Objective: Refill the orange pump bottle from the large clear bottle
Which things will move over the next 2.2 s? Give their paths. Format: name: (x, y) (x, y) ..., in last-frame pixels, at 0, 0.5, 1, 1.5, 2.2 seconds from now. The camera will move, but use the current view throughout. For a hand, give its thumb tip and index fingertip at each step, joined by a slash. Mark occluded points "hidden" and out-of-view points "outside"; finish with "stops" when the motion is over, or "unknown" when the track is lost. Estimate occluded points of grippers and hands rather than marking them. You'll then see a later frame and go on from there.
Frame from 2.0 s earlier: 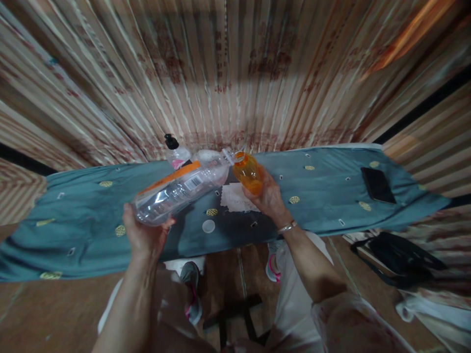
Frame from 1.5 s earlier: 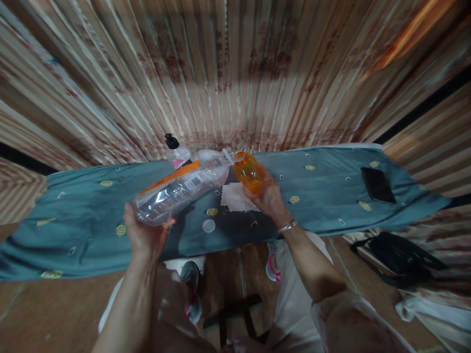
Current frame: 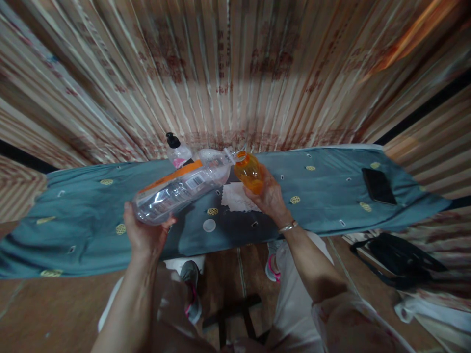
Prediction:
left hand: (127, 193)/(147, 192) (122, 195)/(144, 191) (124, 198)/(142, 193) (142, 202)/(148, 192) (145, 199)/(147, 192)

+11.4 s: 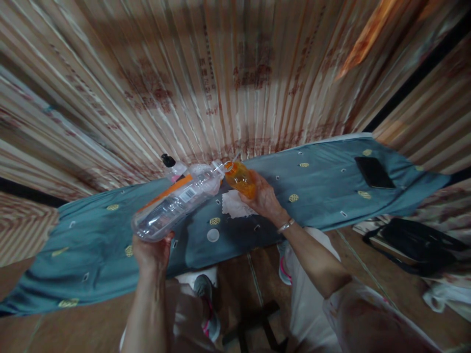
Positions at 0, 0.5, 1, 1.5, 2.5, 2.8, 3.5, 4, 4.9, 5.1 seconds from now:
left hand: (143, 213)/(146, 211) (144, 216)/(145, 210) (145, 213)/(146, 211) (149, 213)/(147, 211) (151, 212)/(149, 210) (149, 214)/(150, 210) (147, 216)/(146, 207) (143, 214)/(141, 202) (138, 214)/(139, 207) (139, 214)/(142, 211)

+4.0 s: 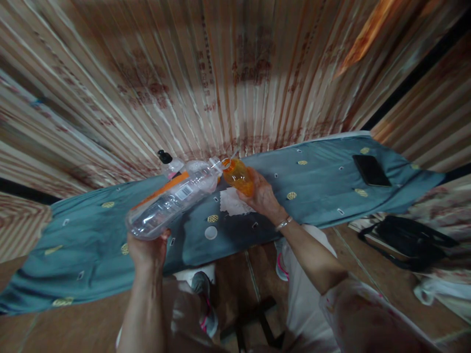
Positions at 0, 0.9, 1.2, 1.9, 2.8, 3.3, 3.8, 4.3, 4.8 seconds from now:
left hand: (139, 211)/(136, 199) (133, 212)/(134, 205) (135, 212)/(138, 209) (136, 209)/(143, 204) (141, 213)/(141, 212) stops

